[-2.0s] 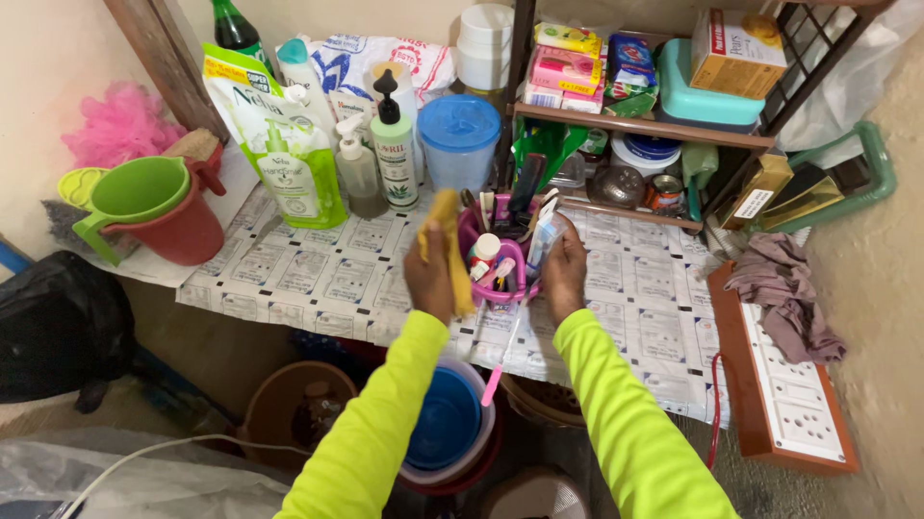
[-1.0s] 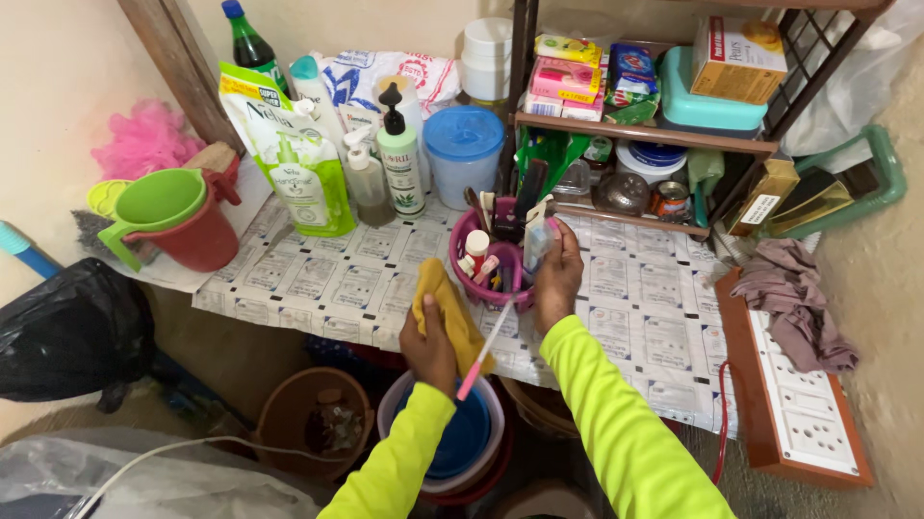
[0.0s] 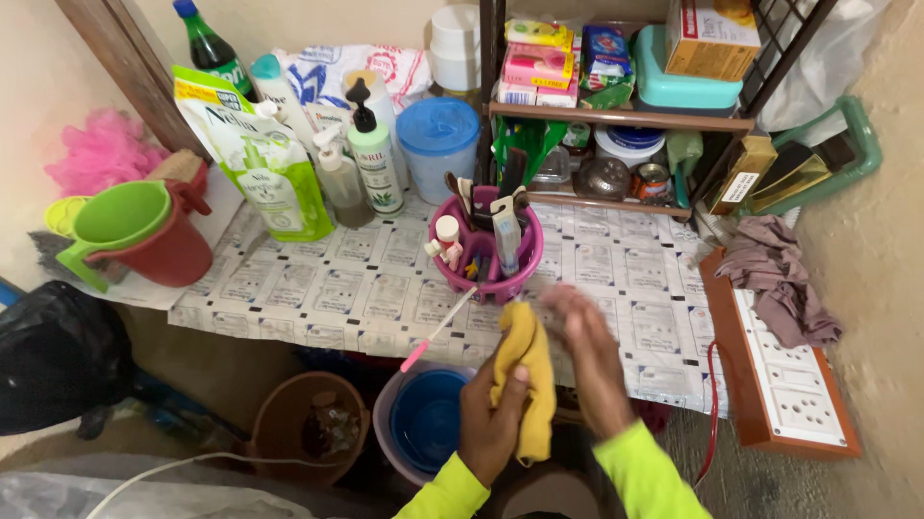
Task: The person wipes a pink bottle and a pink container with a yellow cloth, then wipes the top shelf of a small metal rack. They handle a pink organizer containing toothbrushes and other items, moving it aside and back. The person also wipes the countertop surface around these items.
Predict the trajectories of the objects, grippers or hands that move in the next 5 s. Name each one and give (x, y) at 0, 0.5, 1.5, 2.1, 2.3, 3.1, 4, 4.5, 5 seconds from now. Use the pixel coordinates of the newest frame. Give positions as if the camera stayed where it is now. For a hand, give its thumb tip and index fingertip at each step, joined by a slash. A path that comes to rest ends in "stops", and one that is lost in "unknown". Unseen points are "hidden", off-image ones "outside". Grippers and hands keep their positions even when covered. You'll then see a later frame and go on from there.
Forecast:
yellow cloth: (527, 375) (609, 275) (543, 254) (530, 324) (555, 295) (509, 334) (441, 368) (410, 267) (444, 276)
pink toothbrush organizer: (485, 245) (485, 245) (479, 261) (489, 254) (489, 254) (491, 249) (485, 253) (485, 253) (503, 258)
left hand: (525, 370)/(520, 338) (382, 263)/(404, 244) (444, 224)/(454, 213) (441, 223)/(451, 224) (440, 220)/(448, 220) (441, 236)/(448, 236) (457, 375)/(431, 327) (401, 254)/(396, 232) (427, 258)/(430, 245)
right hand: (576, 318)/(559, 293) (594, 253)/(627, 206) (556, 226)/(544, 219) (537, 288)/(548, 260) (563, 279)/(582, 253) (512, 313)/(526, 299) (465, 342)/(440, 340) (580, 275)/(576, 272) (559, 239)/(555, 230)

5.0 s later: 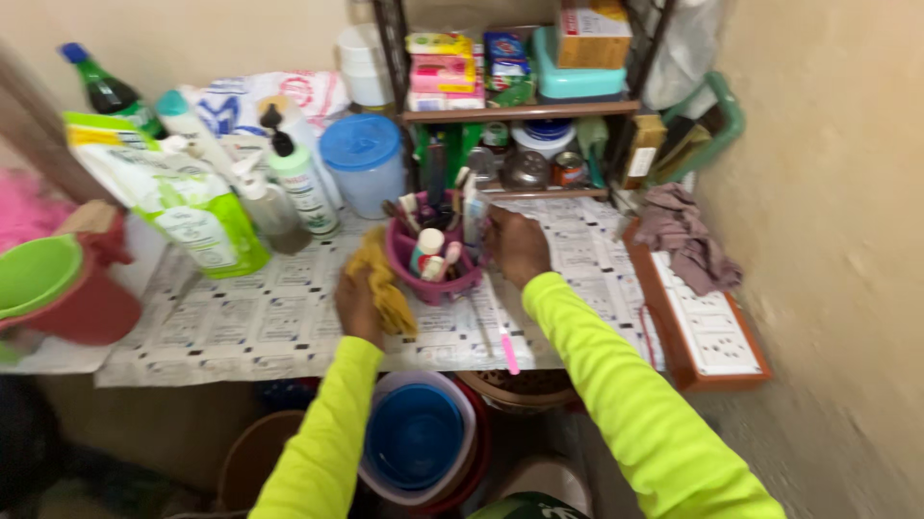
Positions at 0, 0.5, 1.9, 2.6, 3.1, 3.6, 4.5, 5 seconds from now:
yellow cloth: (383, 281) (371, 264) (383, 312) (326, 300) (335, 291) (348, 291) stops
pink toothbrush organizer: (437, 252) (424, 263) (422, 241) (427, 252) stops
left hand: (363, 266)/(364, 253) (352, 247)/(359, 235) (375, 299)/(362, 279) (315, 290)/(298, 272) (340, 262)/(305, 232) (391, 43)/outside outside outside
right hand: (489, 226)/(484, 219) (483, 233)/(481, 237) (469, 236)/(465, 258) (479, 242)/(473, 252) (536, 50)/(535, 38) outside outside outside

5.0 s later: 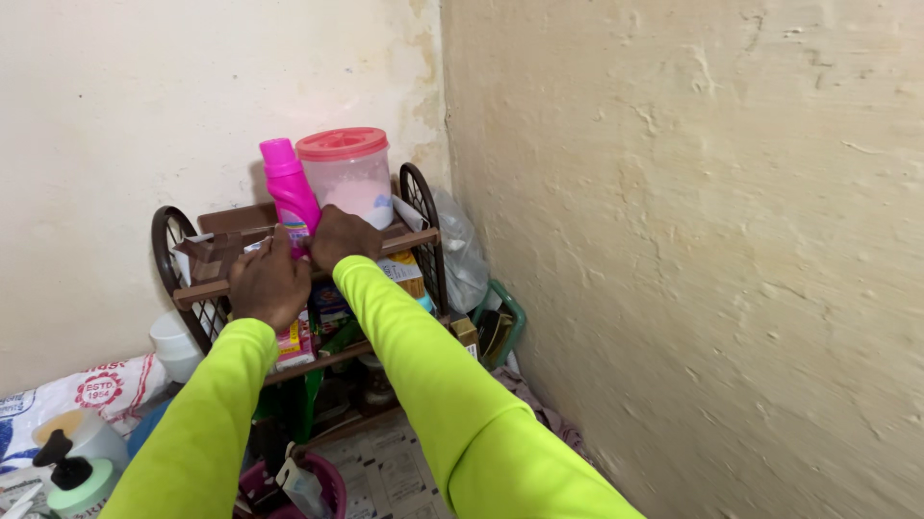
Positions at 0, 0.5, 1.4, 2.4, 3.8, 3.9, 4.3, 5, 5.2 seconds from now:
yellow cloth: outside outside outside outside (449, 466) (440, 481) outside (451, 469) outside
pink bottle: (290, 195) (315, 177) (411, 464) (383, 478) (413, 475) (413, 481) (417, 486) (406, 488) (402, 493)
left hand: (304, 261)/(279, 225) (302, 255)/(265, 213) (428, 511)/(390, 462) outside (439, 489)/(401, 452) (445, 488)/(410, 458) (436, 506)/(418, 460) (426, 493)/(396, 469) (412, 502)/(388, 473)
right hand: (301, 241)/(324, 230) (308, 227)/(318, 203) (434, 490)/(423, 454) (448, 495)/(436, 454) (447, 470)/(429, 410) (443, 485)/(412, 436) (454, 493)/(438, 444) (450, 462)/(460, 416) (424, 495)/(424, 459)

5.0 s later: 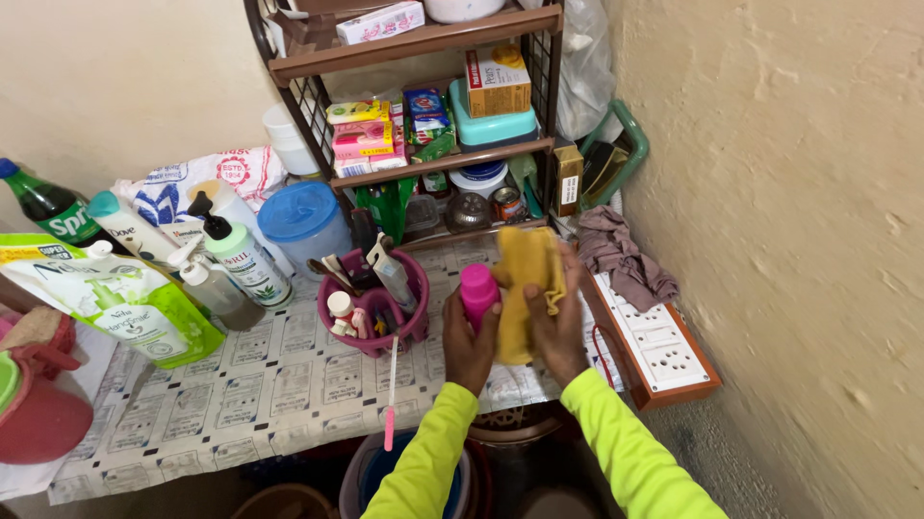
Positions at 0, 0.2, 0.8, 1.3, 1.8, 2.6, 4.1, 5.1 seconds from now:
yellow cloth: (525, 288) (498, 343) (513, 338) (485, 332) (512, 319) (515, 363) (554, 358) (523, 278)
pink bottle: (479, 298) (475, 303) (478, 309) (464, 286) (476, 299) (464, 295) (517, 294) (511, 319)
left hand: (498, 308)/(472, 283) (484, 313)/(466, 286) (483, 313)/(472, 285) (476, 299)/(471, 279) (470, 289)/(479, 273) (466, 281)/(461, 272) (517, 292)/(492, 257) (489, 295)/(517, 282)
right hand: (526, 283)/(545, 244) (496, 309)/(501, 280) (517, 327)/(528, 283) (489, 361)/(484, 317) (512, 333)/(512, 285) (507, 375)/(500, 332) (532, 354)/(554, 313) (524, 293)/(520, 255)

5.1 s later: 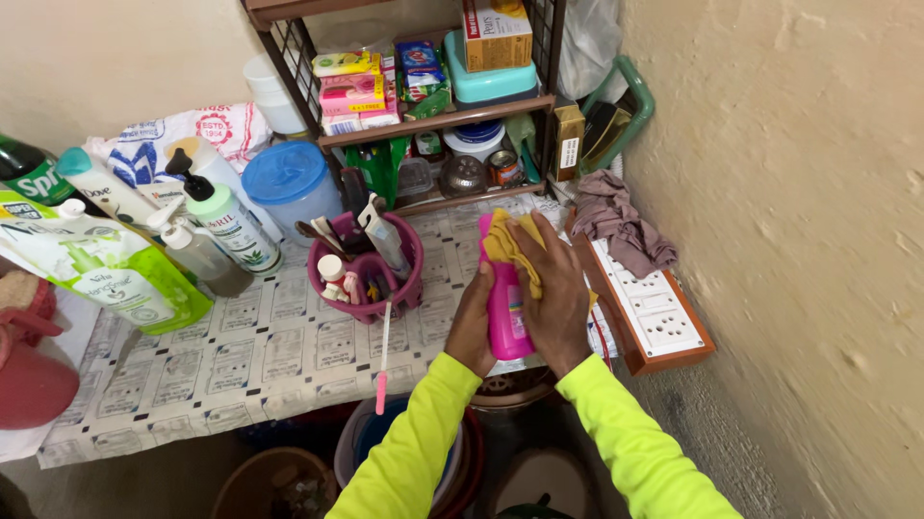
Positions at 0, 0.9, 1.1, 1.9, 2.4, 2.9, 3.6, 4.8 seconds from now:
yellow cloth: (517, 248) (546, 314) (558, 297) (528, 316) (527, 333) (516, 319) (492, 262) (492, 262)
pink bottle: (504, 291) (477, 266) (492, 265) (500, 282) (488, 281) (457, 273) stops
left hand: (481, 266)/(511, 254) (441, 237)/(491, 242) (493, 251)/(495, 236) (517, 300)/(498, 263) (509, 302)/(484, 269) (485, 295)/(427, 268) outside outside
right hand: (518, 264)/(515, 223) (550, 330)/(534, 311) (557, 301)/(561, 270) (525, 267)/(525, 254) (521, 287)/(522, 273) (498, 284)/(519, 239) outside outside

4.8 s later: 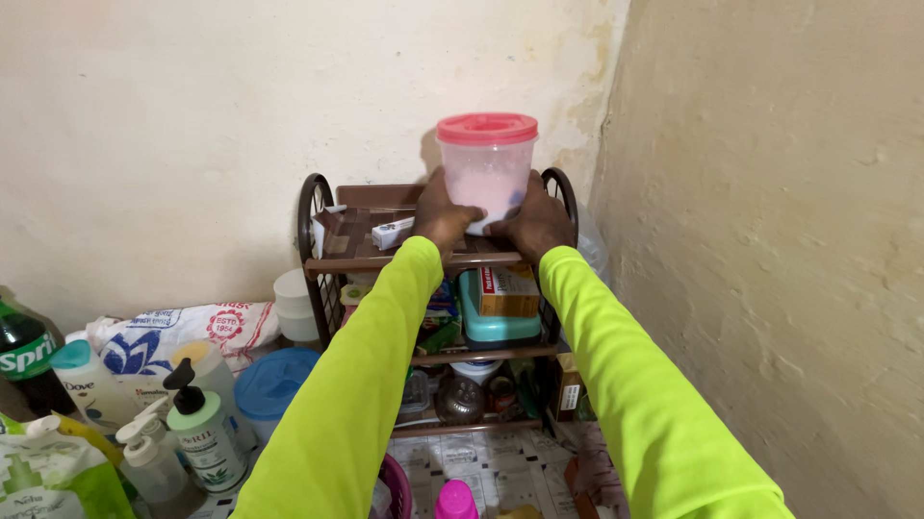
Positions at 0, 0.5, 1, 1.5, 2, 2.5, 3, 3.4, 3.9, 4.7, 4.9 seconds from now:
yellow cloth: (517, 513) (517, 513) (517, 513) (517, 513) (517, 513) outside outside outside outside (505, 504) outside
pink bottle: (455, 505) (455, 505) (458, 503) (463, 500) (485, 476) stops
translucent container with pink lid: (487, 170) (512, 199) outside outside outside outside outside outside outside outside outside
left hand: (483, 215)/(460, 168) (528, 226)/(451, 162) outside outside outside outside outside/(432, 507) outside/(444, 501) outside/(445, 498) outside/(462, 488) outside/(458, 488)
right hand: (487, 232)/(518, 182) (511, 240)/(570, 166) outside (467, 515)/(455, 479) (502, 508)/(518, 432) outside/(604, 487) outside outside outside outside/(486, 503) outside

